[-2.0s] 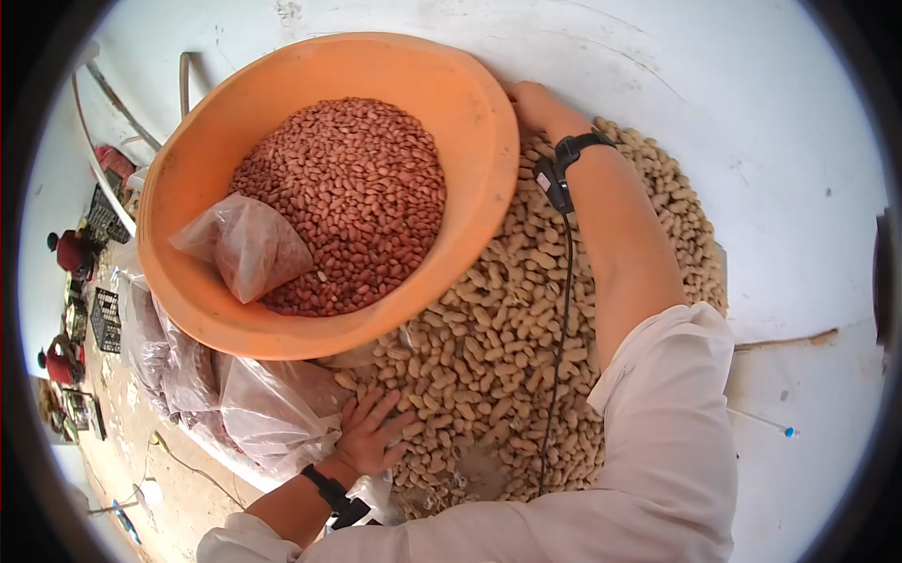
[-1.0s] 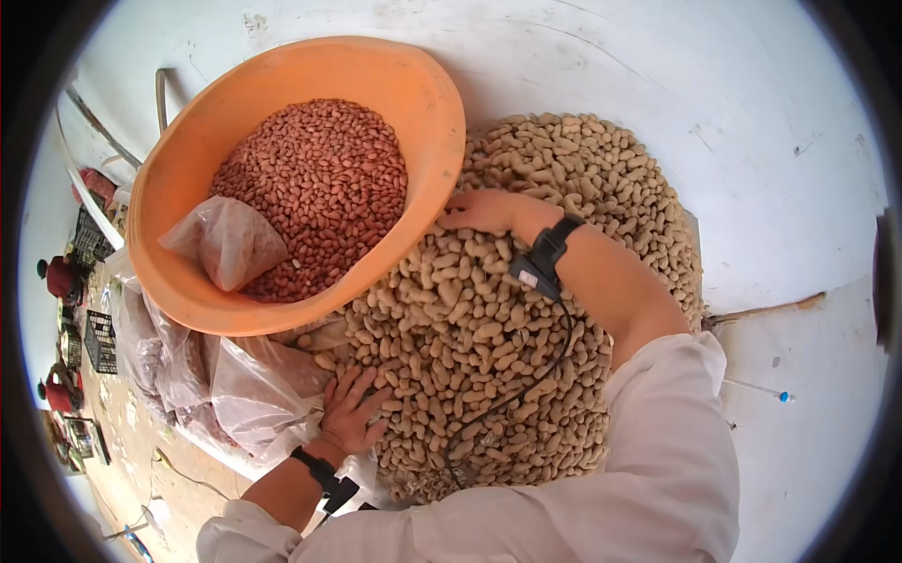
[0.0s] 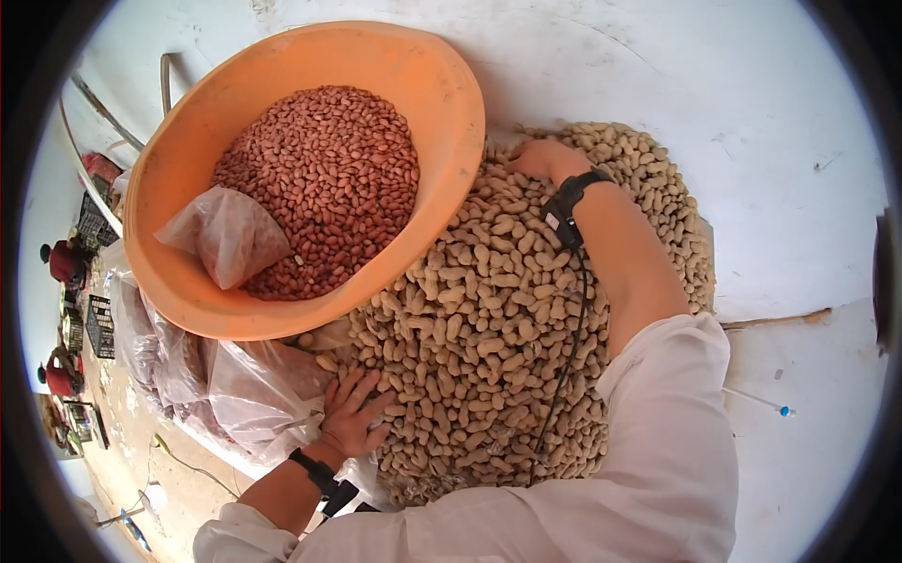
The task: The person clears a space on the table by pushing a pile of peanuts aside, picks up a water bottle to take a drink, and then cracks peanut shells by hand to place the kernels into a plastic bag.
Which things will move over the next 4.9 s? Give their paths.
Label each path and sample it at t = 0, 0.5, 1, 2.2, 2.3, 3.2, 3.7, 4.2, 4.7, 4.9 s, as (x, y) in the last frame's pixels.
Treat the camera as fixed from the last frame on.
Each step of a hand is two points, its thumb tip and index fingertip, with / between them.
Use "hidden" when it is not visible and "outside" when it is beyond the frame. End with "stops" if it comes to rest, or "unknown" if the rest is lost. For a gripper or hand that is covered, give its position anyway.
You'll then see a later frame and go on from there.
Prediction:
pile of unshelled peanuts: (500, 303) (509, 305) (504, 297) (515, 298) (512, 300) (516, 300) (516, 301) (527, 305) (510, 297) (517, 300)
right hand: (512, 165)/(517, 155) (521, 195)/(517, 187) (587, 142)/(602, 144) (632, 166)/(642, 166) (630, 169)/(638, 166) (671, 186)/(671, 174) (646, 201)/(649, 189) (637, 219)/(633, 210) (607, 156)/(610, 160) (572, 165)/(577, 160)

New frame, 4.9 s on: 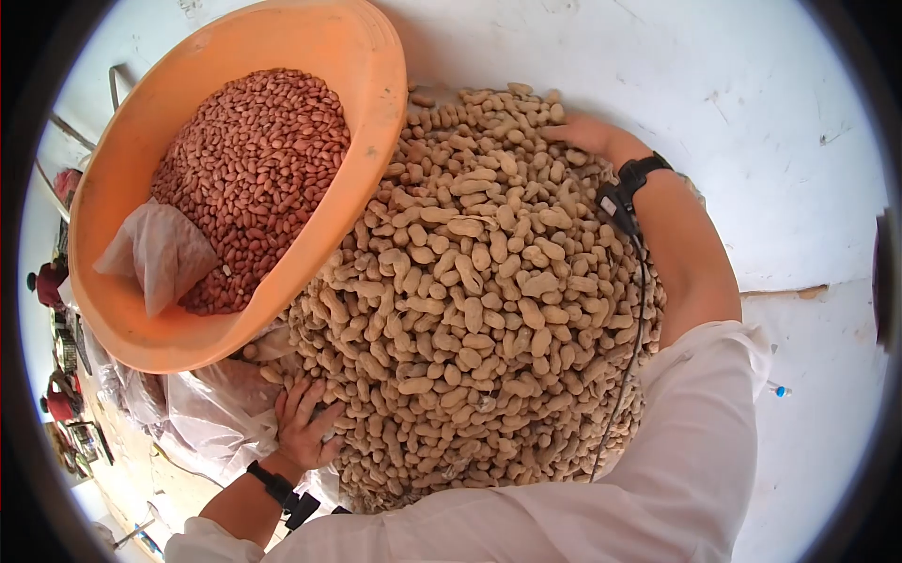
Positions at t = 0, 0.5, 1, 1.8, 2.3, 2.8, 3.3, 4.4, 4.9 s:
pile of unshelled peanuts: (479, 293) (476, 292) (461, 293) (449, 306) (457, 305) stops
right hand: (539, 130)/(548, 124) (534, 86)/(539, 84) (475, 119)/(478, 105) (418, 95)/(422, 92) (484, 154)/(483, 138) (480, 99)/(469, 92) (516, 103)/(515, 97) (479, 88)/(480, 86) (483, 85)/(490, 85)

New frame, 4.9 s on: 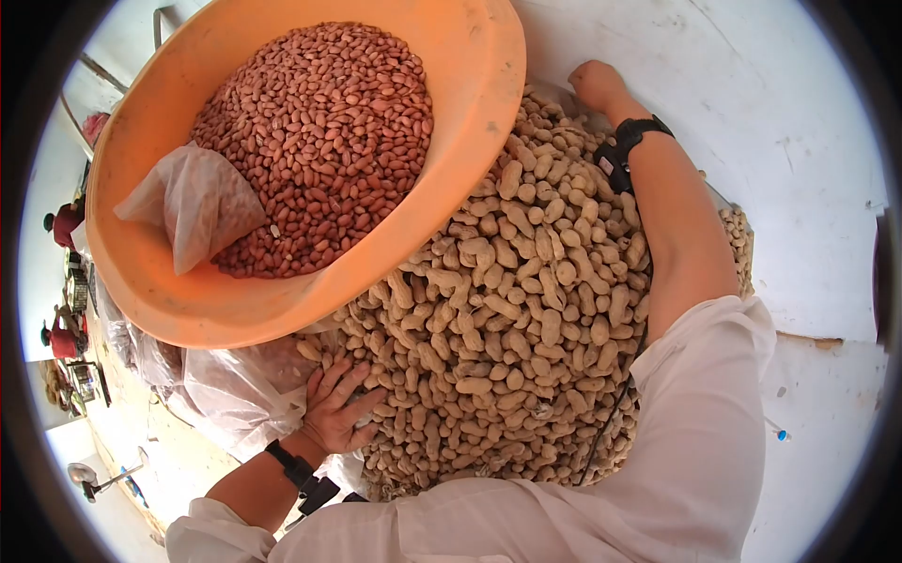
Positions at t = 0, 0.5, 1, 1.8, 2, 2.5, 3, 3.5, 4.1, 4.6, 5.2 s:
pile of unshelled peanuts: (510, 298) (534, 300) (515, 288) (553, 301) (538, 297) (548, 311) (569, 335) (538, 304) (570, 347) (534, 302) (550, 360)
right hand: (572, 80)/(577, 81) (717, 137)/(715, 137) (725, 205)/(730, 200) (776, 223)/(769, 215) (762, 265)/(761, 267) (735, 257)/(726, 258) (806, 297)/(789, 280) (737, 327)/(732, 316) (746, 355)/(734, 323) (728, 370)/(723, 362) (732, 380)/(728, 347)

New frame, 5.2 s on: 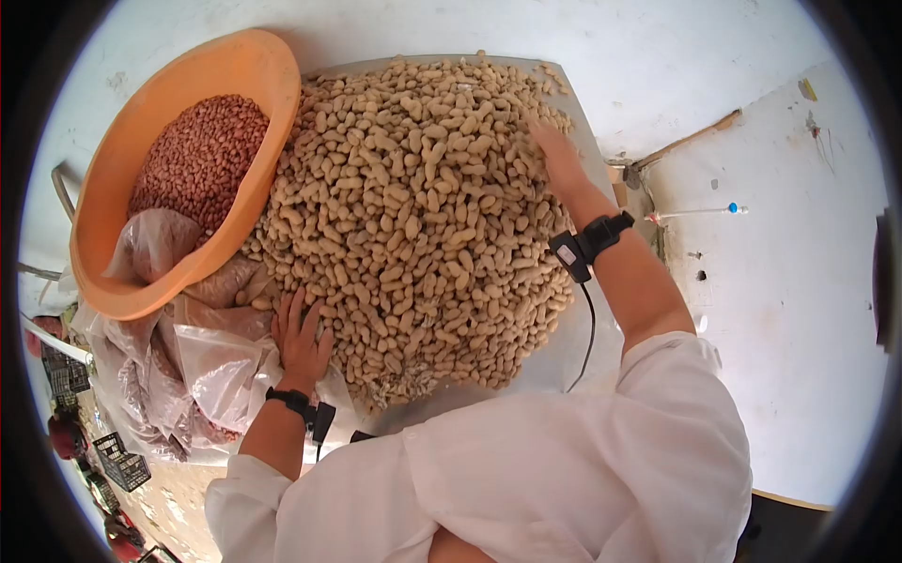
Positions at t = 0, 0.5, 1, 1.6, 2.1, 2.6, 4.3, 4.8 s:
pile of unshelled peanuts: (423, 218) (428, 210) (427, 214) (426, 245) stops
left hand: (328, 331)/(318, 303) (325, 331)/(318, 305) (325, 335)/(315, 309) (328, 330)/(313, 304) (321, 349)/(312, 324) (371, 397)/(374, 385) unknown
right hand: (533, 125)/(525, 117) (608, 220)/(614, 209) (587, 205)/(587, 201) (526, 252)/(522, 209) (507, 402)/(503, 385) (428, 413)/(419, 402) unknown

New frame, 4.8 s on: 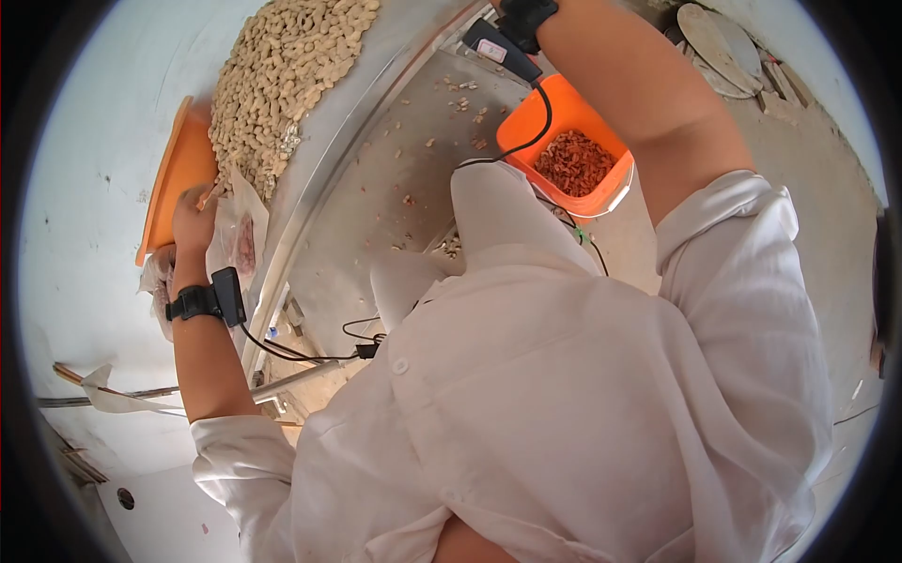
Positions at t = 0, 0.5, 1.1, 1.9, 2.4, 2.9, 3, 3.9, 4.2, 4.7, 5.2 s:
clear water bottle with blue label: hidden hidden outside (243, 120) (234, 162) (222, 178) (224, 177) (137, 161) (119, 157) (100, 160) (92, 151)
white bottle cap: hidden hidden outside (155, 151) (131, 211) (126, 233) (128, 235) (210, 225) (199, 226) (200, 231) (191, 235)

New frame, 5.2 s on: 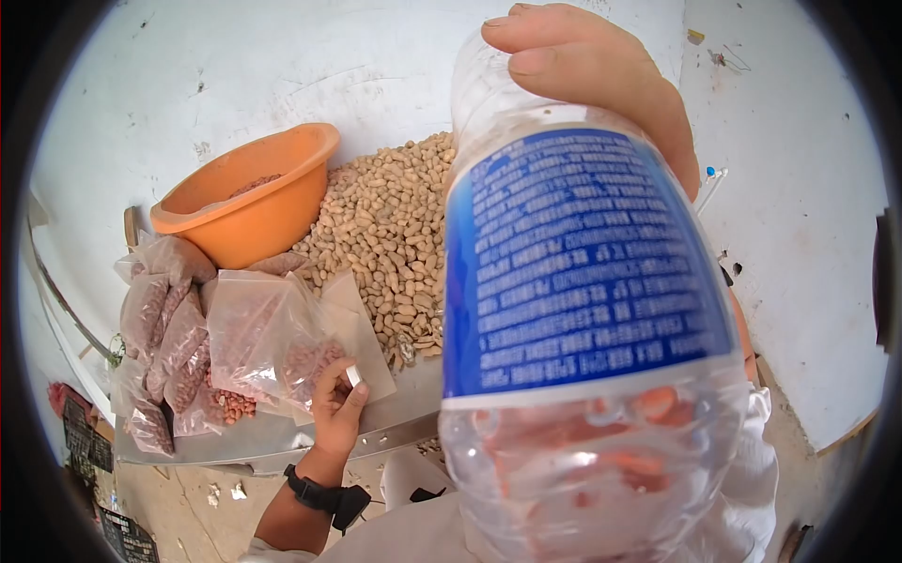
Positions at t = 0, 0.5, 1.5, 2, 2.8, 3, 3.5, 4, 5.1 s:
clear water bottle with blue label: (581, 267) (526, 399) (447, 375) (426, 406) (217, 459) (147, 437) (88, 444) (96, 411) (134, 419)
white bottle cap: (352, 376) (349, 375) (393, 415) (283, 448) (162, 448) (85, 446) hidden (72, 394) (109, 403)
left hand: (365, 385)/(355, 361) (358, 377)/(350, 345) (381, 381)/(383, 336) (378, 404)/(382, 365) (367, 415)/(328, 349) (210, 421)/(185, 385) (105, 441)/(96, 444) (117, 415)/(108, 421) (277, 367)/(283, 350)
right hand: (506, 149)/(498, 76) (491, 370)/(476, 300) (489, 385)/(479, 342) (484, 417)/(458, 373) (342, 417)/(313, 330) (370, 411)/(326, 347) (497, 335)/(491, 292) (527, 333)/(531, 290) (506, 288)/(502, 286)

